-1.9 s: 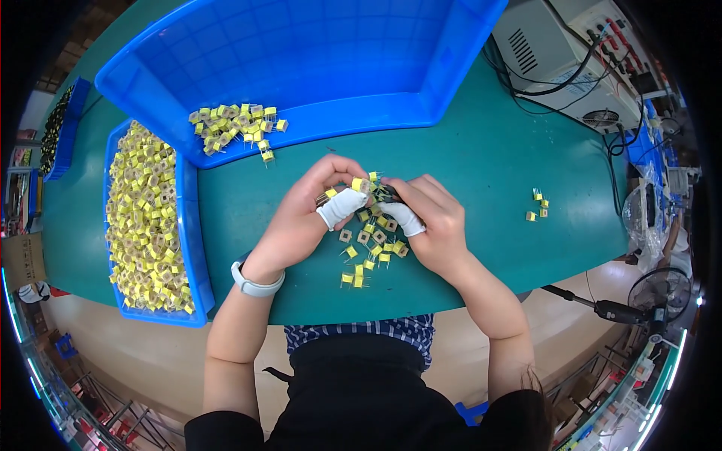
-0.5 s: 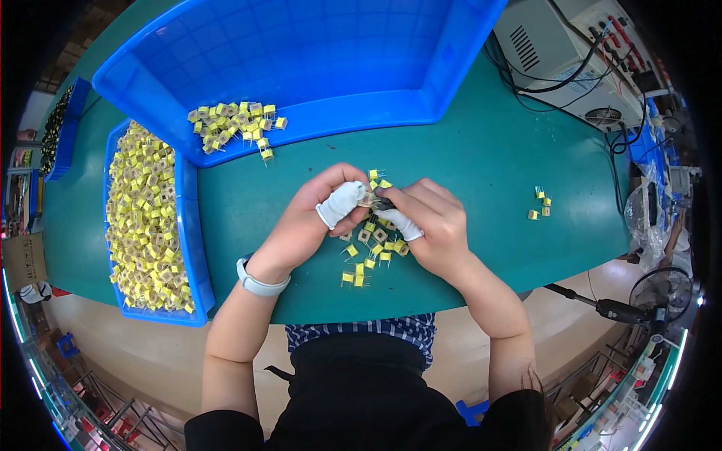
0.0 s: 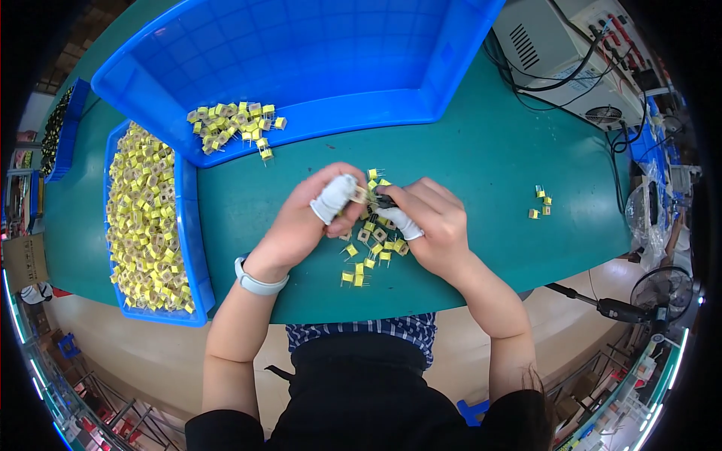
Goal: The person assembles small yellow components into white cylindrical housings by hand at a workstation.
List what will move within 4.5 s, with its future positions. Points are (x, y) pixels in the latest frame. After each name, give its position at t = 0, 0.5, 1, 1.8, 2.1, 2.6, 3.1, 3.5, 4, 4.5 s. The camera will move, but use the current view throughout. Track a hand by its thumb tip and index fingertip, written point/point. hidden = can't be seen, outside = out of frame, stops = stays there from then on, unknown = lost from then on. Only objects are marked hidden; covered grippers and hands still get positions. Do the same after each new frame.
handful of yellow components: hidden (306, 177) (324, 173) (341, 181) (338, 186) (334, 195) (330, 204) (307, 186) (317, 189) (323, 195)
yellow pinned component: hidden (351, 180) (348, 172) (371, 185) (355, 191) (358, 197) (347, 188) hidden hidden hidden
left hand: (350, 177)/(365, 191) (341, 175)/(337, 168) (345, 177)/(340, 169) (364, 184)/(375, 175) (349, 169)/(359, 182) (352, 173)/(360, 190) (339, 164)/(358, 178) (341, 181)/(327, 185) (339, 188)/(332, 181) (341, 200)/(336, 185)

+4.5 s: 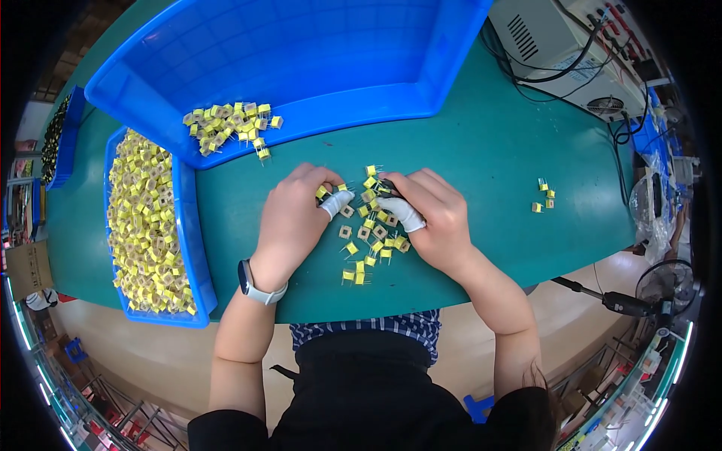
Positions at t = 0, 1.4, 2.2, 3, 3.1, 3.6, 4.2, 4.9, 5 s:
small black cutters: (387, 187) (384, 193) (378, 202) (391, 192) (390, 190) (384, 191) stops
handful of yellow components: (323, 193) (329, 193) (334, 219) (308, 182) (311, 200) (321, 199) (321, 191) (323, 180) (321, 203)
yellow pinned component: (342, 187) (364, 192) (357, 208) hidden hidden hidden hidden hidden hidden
yellow pinned component: (346, 211) (346, 211) (346, 211) (346, 211) (346, 211) (353, 199) (361, 192) (361, 194) (345, 194)
left hand: (341, 198)/(336, 183) (363, 208)/(359, 185) (350, 187)/(359, 198) (329, 178)/(337, 181) (339, 207)/(338, 194) (348, 210)/(348, 196) (354, 204)/(353, 185) (343, 183)/(347, 181) (332, 173)/(342, 180)

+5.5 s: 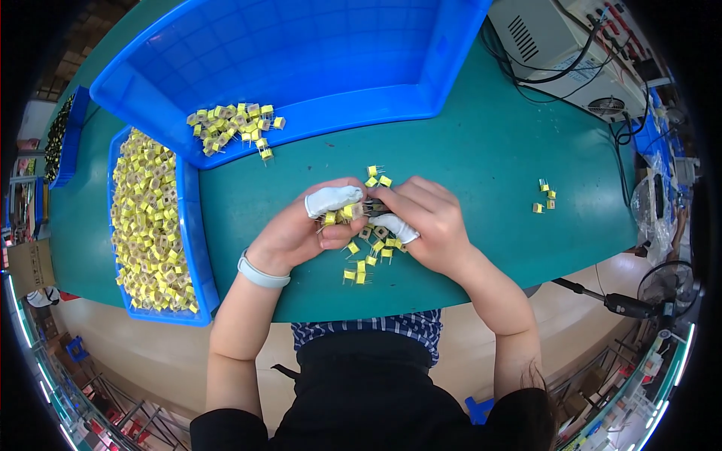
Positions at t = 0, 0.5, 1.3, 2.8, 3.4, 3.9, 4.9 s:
small black cutters: (376, 206) (376, 203) (396, 187) (399, 187) (395, 180) (382, 194) (380, 196)
yellow pinned component: (350, 274) (350, 274) (350, 274) (336, 247) (359, 172) (364, 191) (361, 191)
left hand: (346, 185)/(359, 198) (342, 179)/(366, 188) (101, 152)/(104, 145) (342, 261)/(347, 241) (357, 182)/(360, 161) (359, 195)/(356, 183) (356, 193)/(350, 182)
right hand: (386, 217)/(376, 191) (389, 212)/(381, 189) (388, 200)/(391, 176) (393, 201)/(396, 170) (397, 198)/(396, 168) (395, 207)/(388, 178) (396, 209)/(388, 186)

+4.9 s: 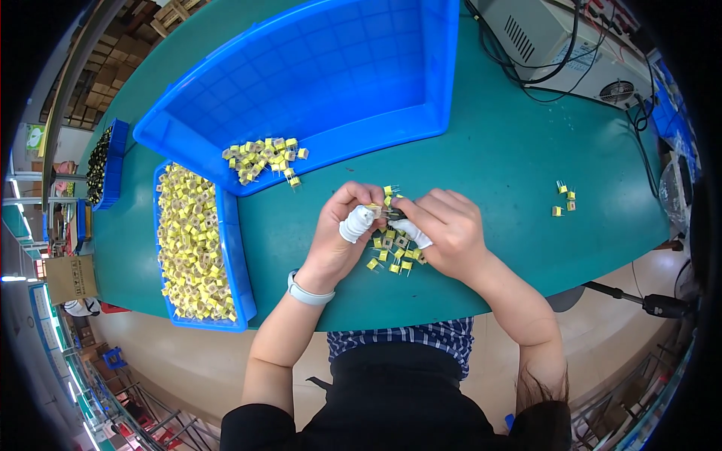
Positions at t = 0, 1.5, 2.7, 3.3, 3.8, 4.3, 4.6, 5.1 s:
yellow pinned component: (375, 210) (371, 207) hidden (342, 209) (345, 213) hidden hidden hidden
yellow pinned component: (366, 239) (366, 239) (366, 239) (371, 208) (371, 216) (367, 221) (372, 225) (369, 229)
left hand: (368, 212)/(365, 202) (363, 198)/(373, 198) (363, 246)/(371, 225) (382, 221)/(372, 203) (386, 227)/(376, 208) (362, 206)/(366, 212) (365, 210)/(369, 220) (361, 206)/(366, 223)
right hand: (411, 224)/(400, 204) (413, 221)/(399, 200) (406, 218)/(401, 193) (411, 218)/(401, 195) (410, 225)/(397, 206) (407, 227)/(397, 208) (405, 232)/(394, 214) (405, 234)/(393, 216)

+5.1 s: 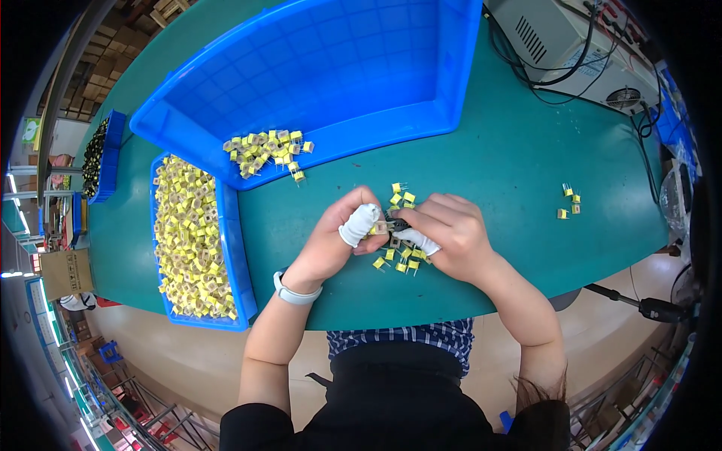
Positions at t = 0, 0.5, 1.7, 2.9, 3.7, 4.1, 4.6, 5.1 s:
small black cutters: (397, 224) (410, 207) (406, 203) (408, 200) (403, 209) (406, 206) (413, 200) (410, 200)
yellow pinned component: (379, 228) (362, 207) hidden hidden hidden hidden hidden hidden
yellow pinned component: hidden hidden (393, 183) (386, 196) (383, 210) (374, 204) hidden hidden
left hand: (371, 204)/(374, 221) (348, 180)/(370, 204) (389, 200)/(398, 181) (388, 206)/(393, 189) (376, 190)/(383, 200) (364, 183)/(383, 198) (378, 241)/(361, 231) (344, 226)/(343, 205)
right hand: (413, 233)/(403, 215) (416, 219)/(413, 201) (417, 213)/(410, 190) (424, 213)/(417, 194) (414, 221)/(405, 200) (416, 219)/(408, 198) (417, 212)/(412, 189) (415, 213)/(413, 189)

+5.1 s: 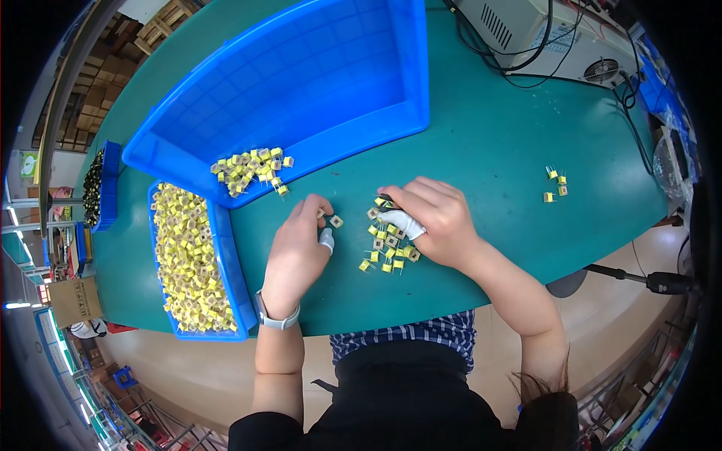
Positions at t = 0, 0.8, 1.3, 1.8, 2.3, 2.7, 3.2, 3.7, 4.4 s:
small black cutters: (387, 202) (377, 224) (381, 214) (380, 217) (378, 214) (377, 218) (378, 222) (378, 222) (383, 211)
yellow pinned component: (336, 221) (365, 223) (360, 213) (360, 216) (355, 215) (354, 220) (360, 225) (358, 226) hidden
left hand: (330, 233)/(326, 213) (368, 232)/(361, 219) (368, 225)/(361, 204) (367, 228)/(361, 208) (357, 220)/(351, 205) (344, 210)/(357, 211) (350, 209)/(365, 217) (347, 208)/(361, 219) (287, 196)/(313, 208)
right hand: (394, 213)/(387, 191) (384, 232)/(377, 208) (390, 226)/(385, 199) (390, 228)/(382, 206) (392, 229)/(383, 205) (390, 229)/(382, 207) (391, 227)/(382, 212) (390, 229)/(382, 213) (391, 224)/(383, 202)

